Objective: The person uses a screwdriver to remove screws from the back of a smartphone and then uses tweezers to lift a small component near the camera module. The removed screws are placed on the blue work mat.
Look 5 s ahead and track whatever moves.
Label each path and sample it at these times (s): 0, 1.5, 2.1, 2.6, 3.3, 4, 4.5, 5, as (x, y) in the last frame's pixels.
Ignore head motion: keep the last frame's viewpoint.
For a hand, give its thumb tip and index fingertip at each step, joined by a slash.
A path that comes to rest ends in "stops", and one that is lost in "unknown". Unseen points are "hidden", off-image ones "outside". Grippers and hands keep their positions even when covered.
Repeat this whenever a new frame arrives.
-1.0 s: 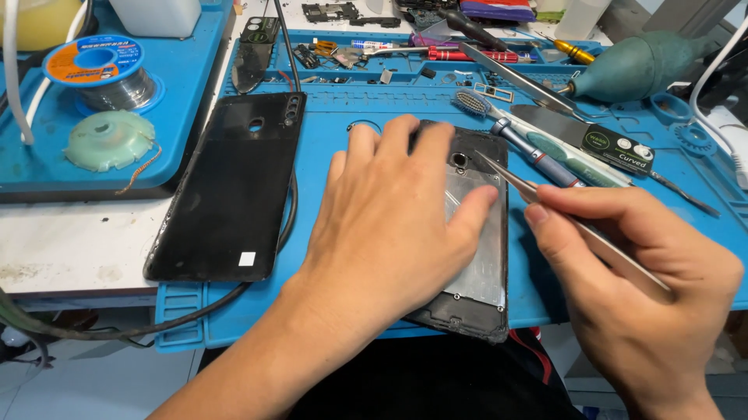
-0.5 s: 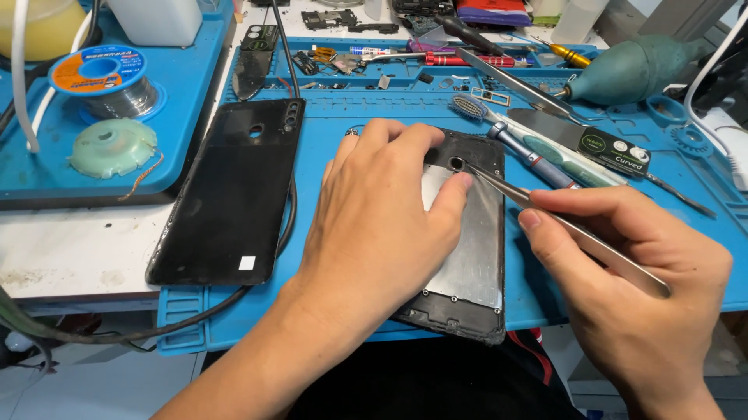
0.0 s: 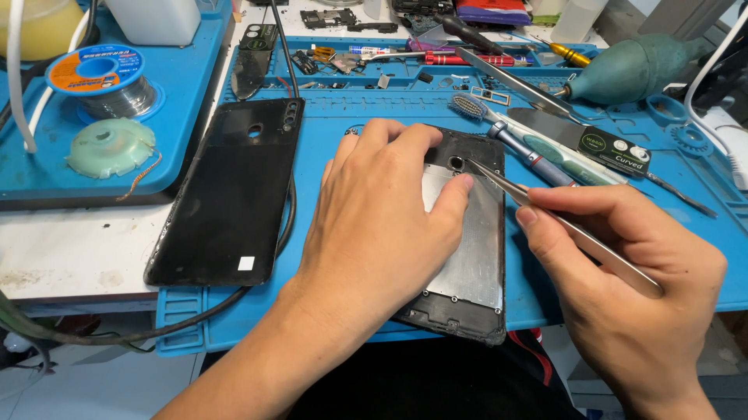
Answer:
metal tweezers: (566, 229) (605, 211) stops
left hand: (466, 177)/(436, 139) (307, 141)/(343, 125) (304, 135)/(348, 125) (301, 138)/(348, 123) (304, 144)/(351, 141) (301, 134)/(351, 131) (305, 129)/(341, 112) (301, 137)/(348, 129)
right hand: (527, 213)/(534, 196) (572, 201)/(591, 182) stops

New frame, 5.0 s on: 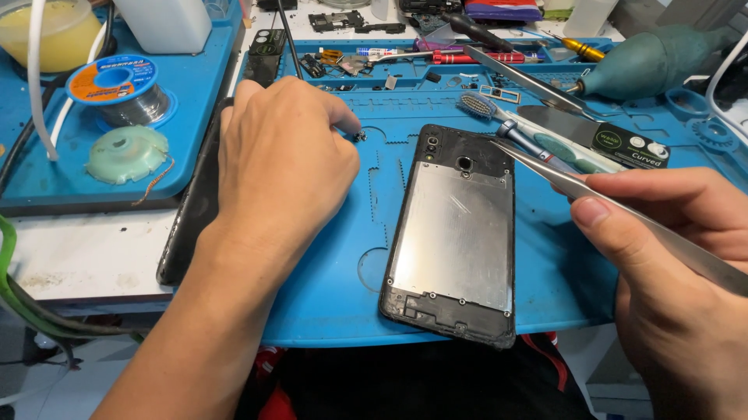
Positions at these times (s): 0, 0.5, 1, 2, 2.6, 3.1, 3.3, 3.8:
left hand: (309, 141)/(356, 132) (311, 149)/(358, 131) (312, 139)/(357, 116) (309, 139)/(354, 114) (307, 148)/(360, 122) (312, 147)/(362, 132) (308, 148)/(363, 122) (309, 148)/(368, 129)

